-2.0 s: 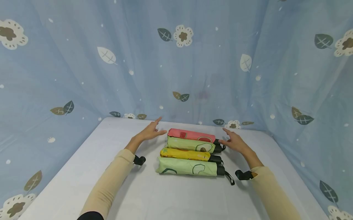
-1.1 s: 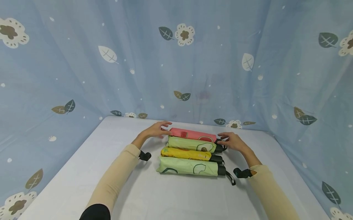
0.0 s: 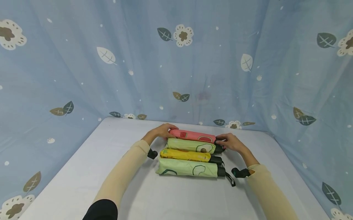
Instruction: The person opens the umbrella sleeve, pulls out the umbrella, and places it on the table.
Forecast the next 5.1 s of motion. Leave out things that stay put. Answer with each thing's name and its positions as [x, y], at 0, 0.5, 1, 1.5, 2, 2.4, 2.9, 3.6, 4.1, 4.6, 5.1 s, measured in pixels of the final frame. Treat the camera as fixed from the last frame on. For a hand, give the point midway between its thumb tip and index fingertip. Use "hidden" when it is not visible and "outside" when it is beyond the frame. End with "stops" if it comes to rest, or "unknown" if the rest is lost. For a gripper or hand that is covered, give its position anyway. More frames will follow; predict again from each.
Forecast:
black and yellow folded umbrella: [218, 140] [218, 139] [219, 137] [218, 135] [220, 132] [222, 132] [222, 134] [223, 137] [223, 136] stops
right hand: [215, 140] [215, 140] [215, 137] [215, 134] [215, 133] [217, 132] [223, 134] [219, 139] [218, 138] [221, 135] [227, 134]

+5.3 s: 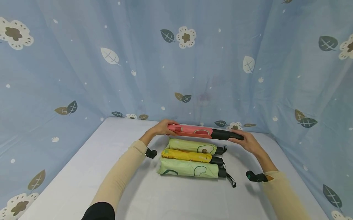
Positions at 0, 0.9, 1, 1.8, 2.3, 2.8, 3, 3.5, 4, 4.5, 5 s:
black and yellow folded umbrella: [226, 135] [232, 135] [232, 135] [239, 139] [244, 142] [244, 144] stops
left hand: [177, 131] [175, 130] [174, 130] [173, 131] [173, 131] [172, 129] [172, 128] [171, 128] [170, 127] [175, 130] [176, 134]
right hand: [230, 135] [243, 138] [244, 139] [255, 144] [261, 148] [259, 149] [259, 150] [259, 148] [258, 144] [250, 141] [238, 142]

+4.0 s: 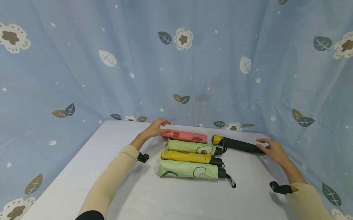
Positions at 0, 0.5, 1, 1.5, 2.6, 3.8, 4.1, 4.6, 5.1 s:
green avocado-print umbrella sleeve: [191, 147] [191, 147] [191, 147] [191, 147] [192, 147] [193, 146] [194, 143] [195, 139] [194, 139]
black and yellow folded umbrella: [219, 151] [219, 151] [219, 151] [219, 151] [219, 150] [221, 147] [223, 143] stops
left hand: [169, 128] [173, 131] [175, 135] [175, 140] [176, 147] [178, 145] [179, 143] [181, 141] [181, 140]
right hand: [257, 143] [249, 141] [237, 142] [226, 146] [216, 151] [217, 147] [218, 144] [217, 142] [217, 142]

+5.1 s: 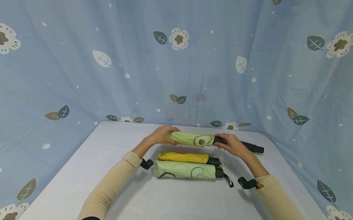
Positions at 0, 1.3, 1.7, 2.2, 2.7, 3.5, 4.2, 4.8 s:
black and yellow folded umbrella: [220, 141] [221, 140] [222, 139] [221, 143] [223, 141] [222, 141] [224, 142] [228, 143]
right hand: [214, 141] [214, 141] [215, 140] [215, 145] [216, 143] [221, 142] [229, 145] [237, 145]

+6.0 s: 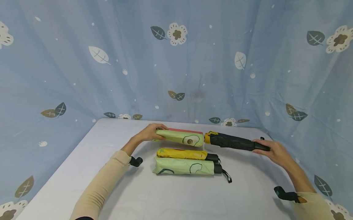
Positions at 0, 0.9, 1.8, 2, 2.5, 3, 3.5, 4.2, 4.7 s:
black and yellow folded umbrella: [235, 142] [231, 146] [232, 146] [232, 147] [239, 151] stops
left hand: [166, 136] [168, 137] [165, 135] [164, 135] [162, 133] [165, 135] [166, 144] [166, 152] [166, 154]
right hand: [254, 148] [255, 152] [255, 154] [255, 154] [257, 152] [251, 147] [244, 147] [234, 152] [225, 155]

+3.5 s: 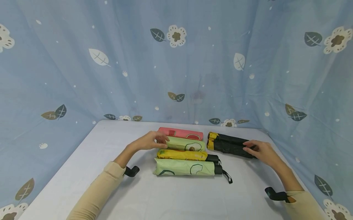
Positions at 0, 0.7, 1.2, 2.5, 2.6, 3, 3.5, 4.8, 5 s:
folded umbrella in yellow sleeve: [186, 155] [186, 155] [186, 155] [187, 156] [187, 156] [187, 155] [188, 155] [190, 147] [190, 147]
left hand: [166, 145] [166, 153] [166, 155] [167, 155] [167, 155] [168, 156] [169, 155] [170, 147] [170, 149]
right hand: [244, 148] [234, 152] [226, 155] [215, 160] [215, 160] [215, 160] [215, 159] [215, 150] [214, 150]

